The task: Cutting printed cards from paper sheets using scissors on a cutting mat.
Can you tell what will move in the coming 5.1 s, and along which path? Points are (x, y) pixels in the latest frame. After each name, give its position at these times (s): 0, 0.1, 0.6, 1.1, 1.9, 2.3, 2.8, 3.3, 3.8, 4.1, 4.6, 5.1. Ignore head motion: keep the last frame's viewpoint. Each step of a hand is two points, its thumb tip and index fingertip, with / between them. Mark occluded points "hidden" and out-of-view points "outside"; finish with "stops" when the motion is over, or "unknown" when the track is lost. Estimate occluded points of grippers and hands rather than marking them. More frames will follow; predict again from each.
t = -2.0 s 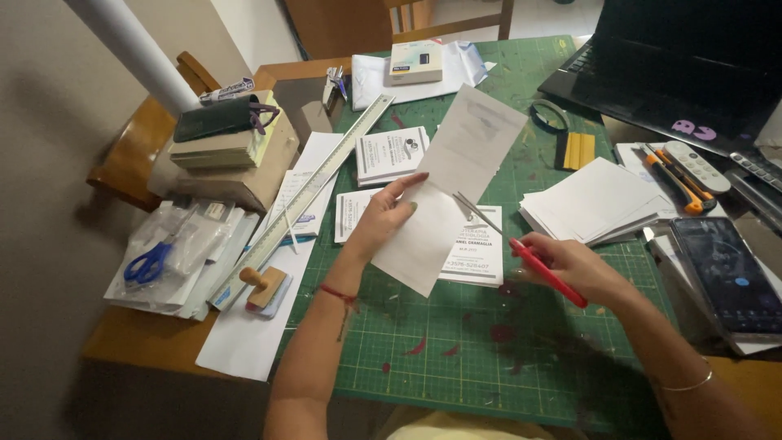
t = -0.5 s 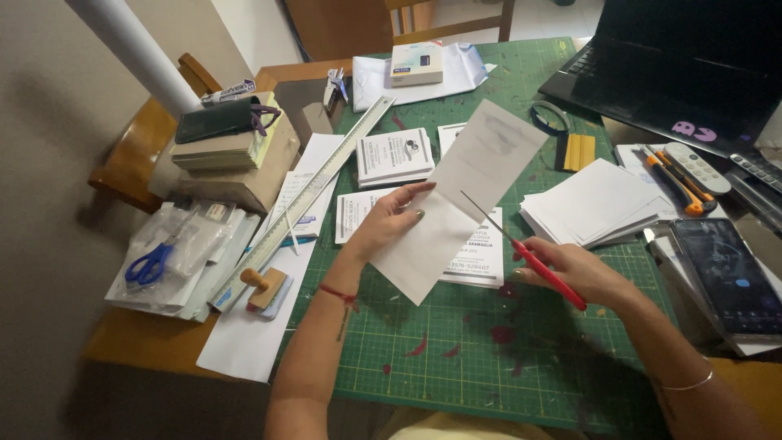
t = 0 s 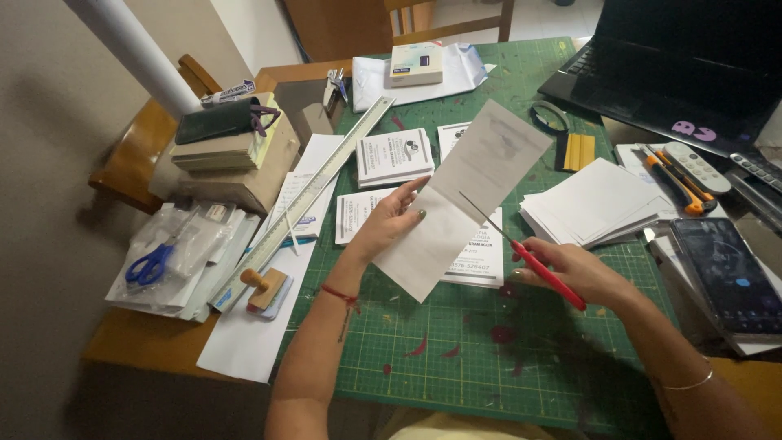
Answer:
folded printed paper sheet: (459, 202) (458, 201) (439, 232) (470, 207) (461, 208) (461, 207) (462, 201) (461, 205) (461, 202) (465, 202) (463, 204) (474, 207)

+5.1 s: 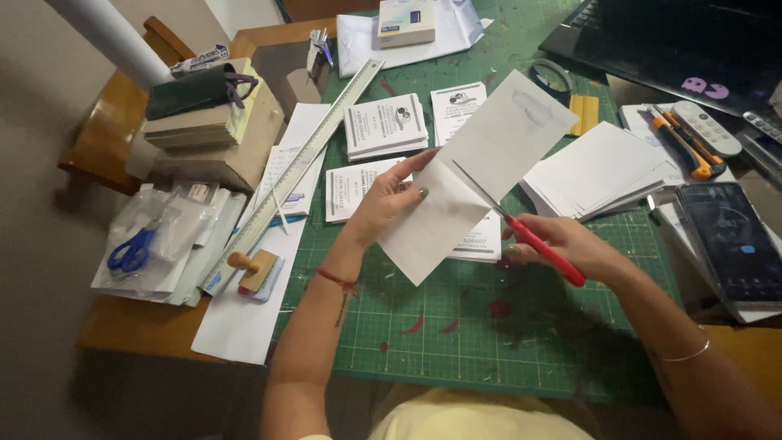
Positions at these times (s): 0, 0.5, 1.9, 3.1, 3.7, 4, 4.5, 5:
folded printed paper sheet: (469, 178) (474, 177) (464, 195) (441, 222) (441, 224) (440, 227) (436, 237) (433, 243)
left hand: (425, 194)/(431, 151) (425, 195)/(432, 152) (425, 197)/(433, 154) (429, 203)/(439, 158) (432, 206)/(437, 156) (433, 204)/(441, 170) (432, 190)/(439, 198) (436, 194)/(441, 207)

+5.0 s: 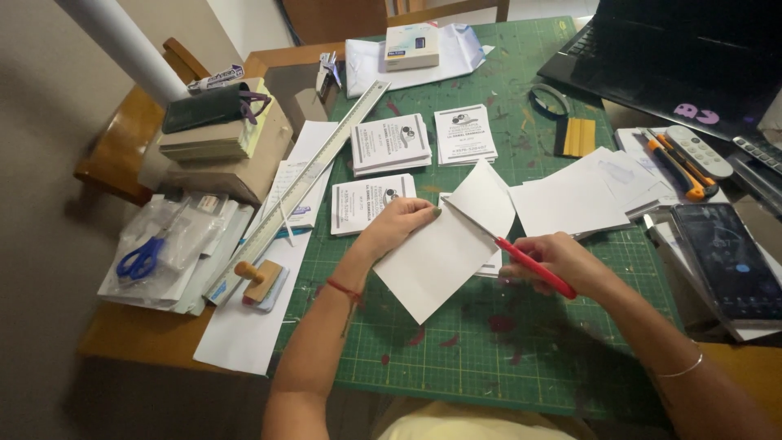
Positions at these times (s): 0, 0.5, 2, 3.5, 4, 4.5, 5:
red-handled scissors: (510, 248) (509, 262) (562, 271) (691, 182) (681, 182) (679, 180) (671, 171)
folded printed paper sheet: (435, 257) (413, 244) (467, 230) (573, 192) (604, 194) (605, 192) (585, 192)
cut white paper card: (483, 199) (483, 206) (474, 238) (577, 198) hidden hidden hidden
left hand: (439, 210)/(443, 222) (408, 198)/(419, 208) (460, 185)/(454, 197) (569, 153)/(578, 145) (612, 241)/(612, 160) (636, 210)/(617, 150) (561, 232)/(579, 173)
right hand: (508, 267)/(508, 270) (509, 277)/(511, 281) (564, 294)/(561, 294) (663, 200)/(671, 188) (654, 201)/(661, 188) (654, 201)/(660, 188) (635, 189)/(685, 158)

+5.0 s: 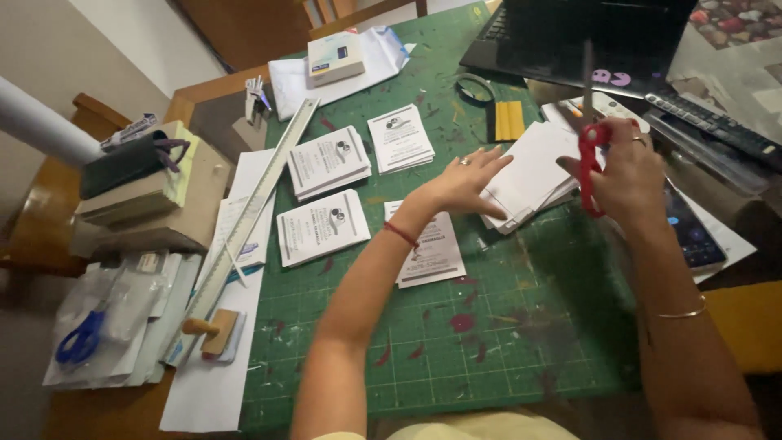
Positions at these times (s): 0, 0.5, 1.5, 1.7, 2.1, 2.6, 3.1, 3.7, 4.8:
red-handled scissors: (590, 141) (571, 153) (556, 159) (555, 159) (565, 153) (617, 139) (572, 168) (535, 196) (503, 200)
left hand: (506, 217)/(512, 156) (493, 220)/(510, 158) (478, 202)/(506, 151) (482, 202)/(511, 150) (472, 196)/(503, 145) (505, 164)/(499, 129) (531, 156)/(525, 134) (478, 176)/(488, 142) outside/(589, 412)
right hand: (561, 164)/(600, 126) (553, 165)/(583, 140) (545, 178)/(567, 143) (557, 180)/(567, 142) (545, 179)/(565, 148) (578, 150)/(596, 151) (551, 182)/(563, 181) (519, 214)/(516, 211) (493, 220)/(489, 212)

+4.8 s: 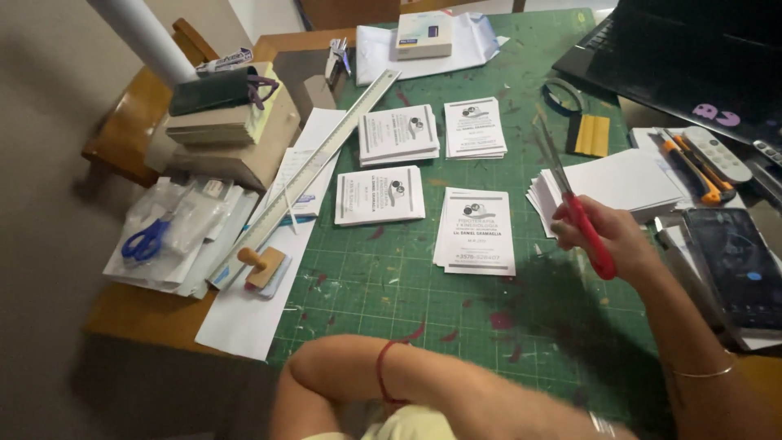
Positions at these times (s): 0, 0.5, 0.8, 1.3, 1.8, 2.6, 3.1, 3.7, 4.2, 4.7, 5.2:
red-handled scissors: (575, 210) (573, 205) (562, 212) (551, 218) (560, 216) (554, 231) (622, 193) (553, 230) (542, 242) (539, 244) (531, 247)
second folded printed paper sheet: (478, 231) (478, 231) (480, 230) (481, 230) (497, 218) (483, 251) (492, 241) (453, 166) (468, 182) (472, 184) (478, 201)
left hand: outside/(652, 432) (483, 256)/(480, 203) (481, 255)/(481, 206) (480, 239)/(482, 208) (462, 203)/(466, 192) (459, 241)/(493, 215) (447, 217)/(467, 198) (413, 186)/(427, 149) (423, 212)/(443, 166) (423, 210)/(439, 161) (427, 222)/(453, 172)
right hand: (560, 228)/(555, 220) (559, 225)/(553, 210) (551, 232)/(546, 213) (543, 240)/(538, 217) (539, 228)/(541, 203) (542, 253)/(543, 214) (590, 214)/(599, 189) (551, 250)/(541, 231) (540, 261)/(535, 251) (534, 262)/(526, 252) (529, 266)/(526, 265)

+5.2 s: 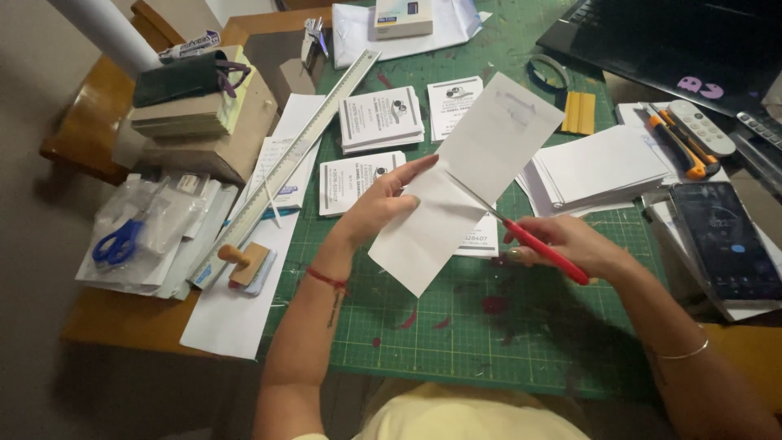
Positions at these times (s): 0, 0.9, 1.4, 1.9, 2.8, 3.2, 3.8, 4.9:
second folded printed paper sheet: (462, 187) (467, 188) (466, 188) (465, 190) (437, 215) (439, 211) (442, 236) (442, 239)
left hand: (410, 210)/(435, 157) (414, 210)/(438, 160) (412, 209)/(436, 159) (413, 210)/(436, 160) (417, 182)/(429, 183) (423, 176)/(432, 183) (442, 192)/(449, 203) (441, 200)/(445, 212)

